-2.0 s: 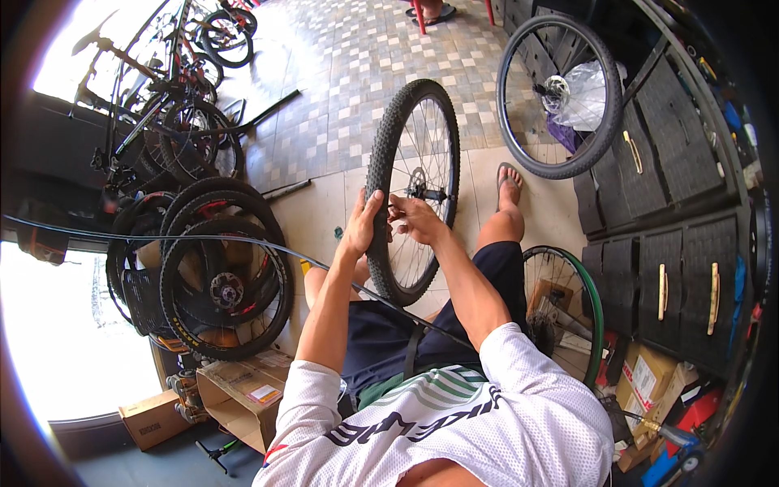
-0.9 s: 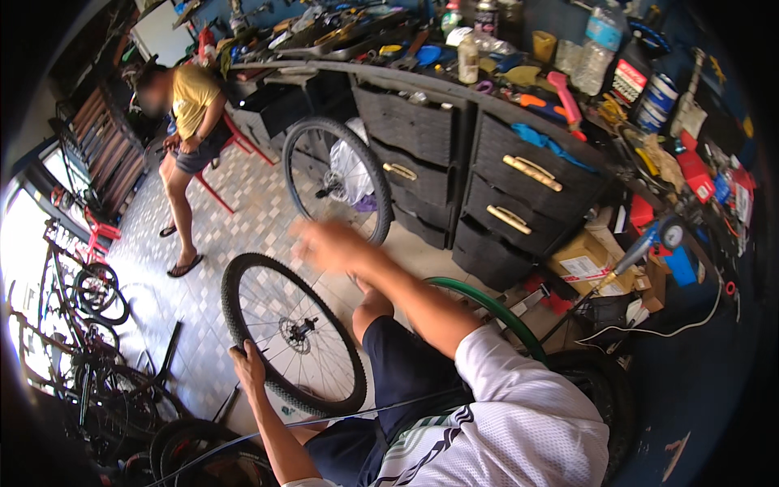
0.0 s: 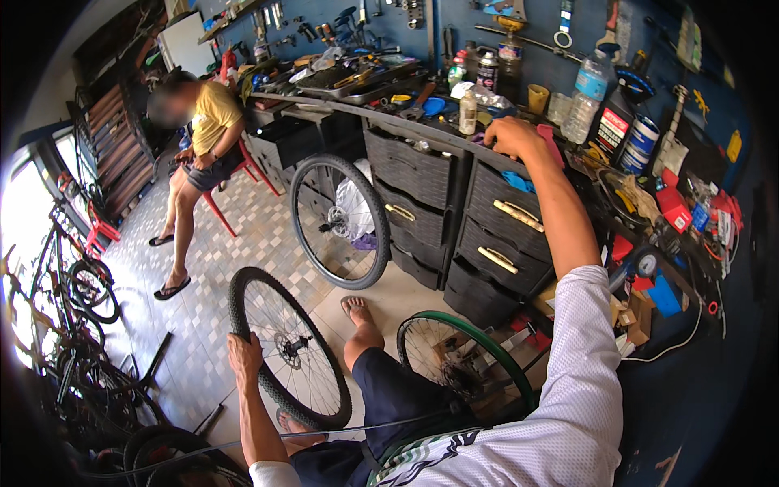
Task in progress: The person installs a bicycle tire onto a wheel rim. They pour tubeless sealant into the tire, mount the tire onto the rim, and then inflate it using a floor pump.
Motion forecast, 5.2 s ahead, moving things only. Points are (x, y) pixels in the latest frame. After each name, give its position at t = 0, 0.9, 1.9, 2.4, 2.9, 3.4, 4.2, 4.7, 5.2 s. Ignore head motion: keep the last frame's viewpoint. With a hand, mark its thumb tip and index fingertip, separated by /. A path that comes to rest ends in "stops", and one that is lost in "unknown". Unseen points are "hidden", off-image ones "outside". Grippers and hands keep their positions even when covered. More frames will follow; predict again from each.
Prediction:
bicycle wheel with knobby black tire: (290, 348) (276, 360) stops
small valve core tool: (487, 141) (505, 136) (272, 384) (272, 383) (275, 380) (276, 371) stops
left hand: (252, 333)/(237, 337) (241, 352)/(236, 359) (250, 375)/(247, 380) (251, 372)/(246, 378) (256, 371)/(251, 376) (260, 368)/(252, 373) stops
right hand: (499, 149)/(489, 143) (509, 136)/(505, 136) (273, 381)/(270, 379) (271, 382)/(268, 380) (272, 372)/(272, 377) (273, 368)/(272, 372) stops

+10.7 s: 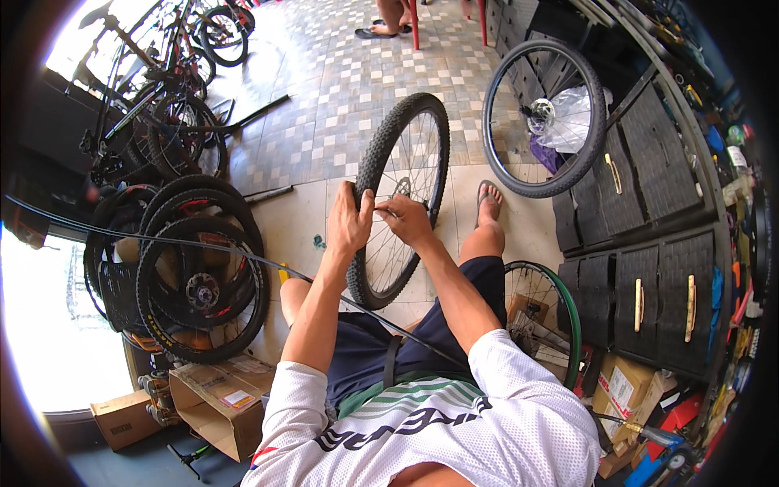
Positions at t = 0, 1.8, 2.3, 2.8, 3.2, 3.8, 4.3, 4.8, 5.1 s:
bicycle wheel with knobby black tire: (399, 201) (405, 209) (424, 198) (419, 194) (422, 207) (417, 206) (405, 206) stops
blue tire inflator with pressure gauge: (669, 444) (669, 444) (669, 444) (669, 444) (677, 434) (681, 364) (443, 263) (424, 228) (419, 226)
small valve core tool: (379, 208) (468, 181) (733, 246) hidden hidden hidden hidden hidden hidden
left hand: (369, 191)/(356, 192) (380, 186)/(360, 183) (406, 150)/(386, 145) (401, 142)/(379, 139) (395, 159)/(400, 176) (398, 176)/(401, 183) (376, 184)/(383, 192) (364, 187)/(375, 192) (366, 188)/(376, 193)
right hand: (379, 212)/(377, 206) (469, 193)/(471, 180) (736, 260)/(740, 247) (656, 458)/(651, 473) (673, 410)/(669, 411) (657, 346)/(691, 322) (461, 285)/(463, 261) (452, 240)/(448, 219) (449, 239)/(442, 216)

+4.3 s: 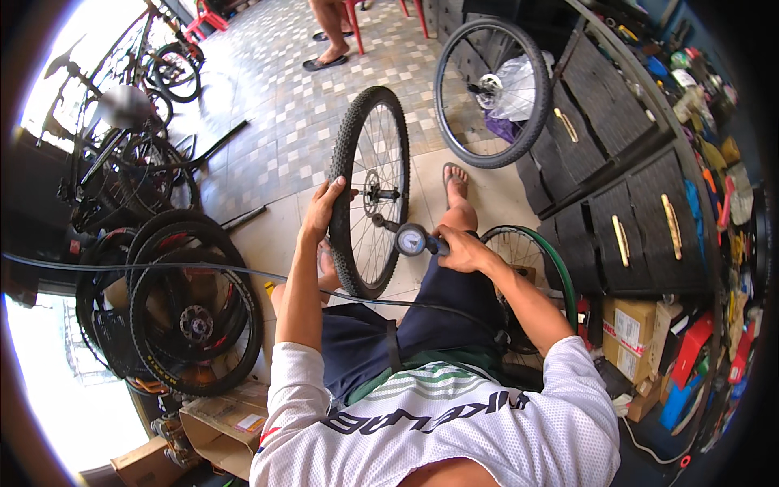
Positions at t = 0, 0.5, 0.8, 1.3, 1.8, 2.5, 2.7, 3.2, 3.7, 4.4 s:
blue tire inflator with pressure gauge: (419, 241) (395, 213) (390, 212) (388, 214) (389, 216) (389, 209) stops
left hand: (340, 176)/(348, 184) (330, 182)/(341, 187) (332, 182)/(344, 188) (332, 184)/(344, 189) (336, 185)/(346, 189) (352, 167)/(329, 174) (355, 163)/(328, 171) (361, 163)/(333, 171) (357, 163)/(331, 170) (353, 168)/(332, 166)
right hand: (441, 258)/(438, 235) (423, 218)/(416, 200) (420, 217)/(409, 198) (419, 218)/(407, 199) (417, 222)/(409, 202) (413, 216)/(415, 202) stops

